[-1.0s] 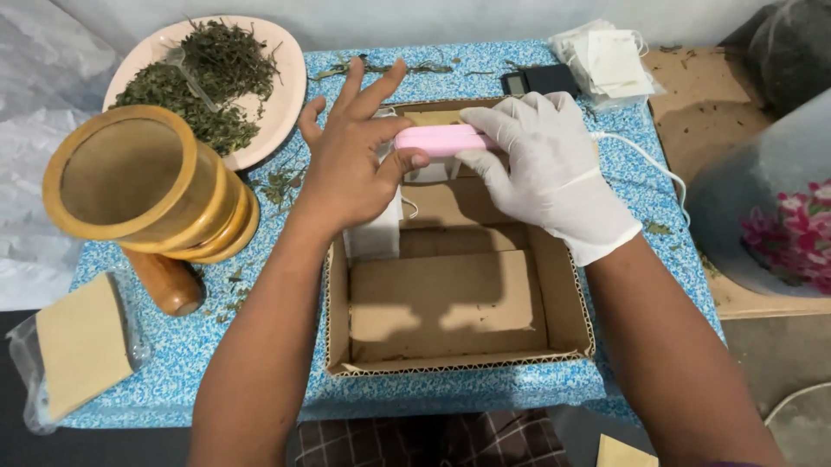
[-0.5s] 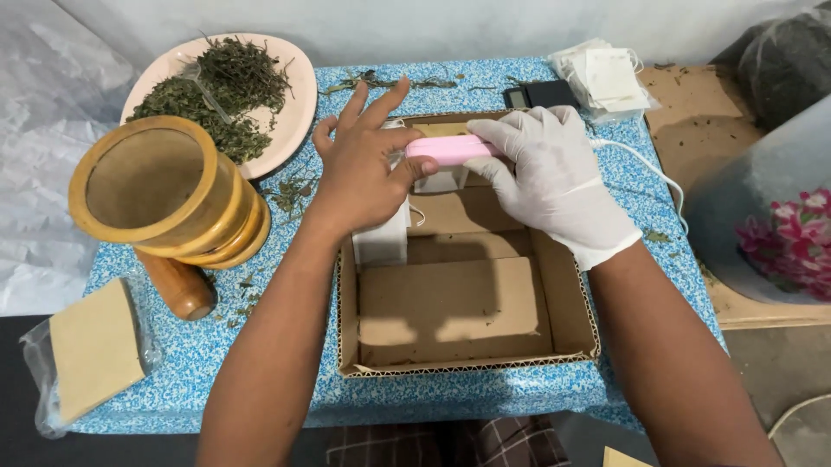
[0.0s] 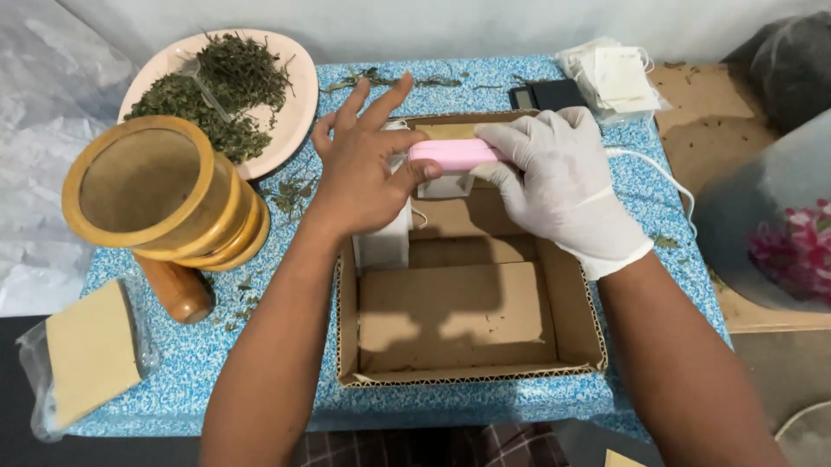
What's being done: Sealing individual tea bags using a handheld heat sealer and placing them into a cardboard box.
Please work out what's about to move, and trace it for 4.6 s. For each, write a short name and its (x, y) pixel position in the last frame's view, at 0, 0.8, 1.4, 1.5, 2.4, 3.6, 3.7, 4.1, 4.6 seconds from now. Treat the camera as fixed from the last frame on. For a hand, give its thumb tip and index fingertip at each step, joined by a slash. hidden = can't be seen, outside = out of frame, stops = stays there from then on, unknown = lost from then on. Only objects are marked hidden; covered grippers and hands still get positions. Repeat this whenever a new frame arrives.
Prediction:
right hand: (476, 164)/(481, 131) (475, 154)/(477, 119) (476, 161)/(480, 131) (474, 161)/(484, 132) (474, 161)/(484, 132) (475, 162)/(484, 136) (476, 163)/(484, 136) (478, 162)/(489, 145) (478, 164)/(490, 147)

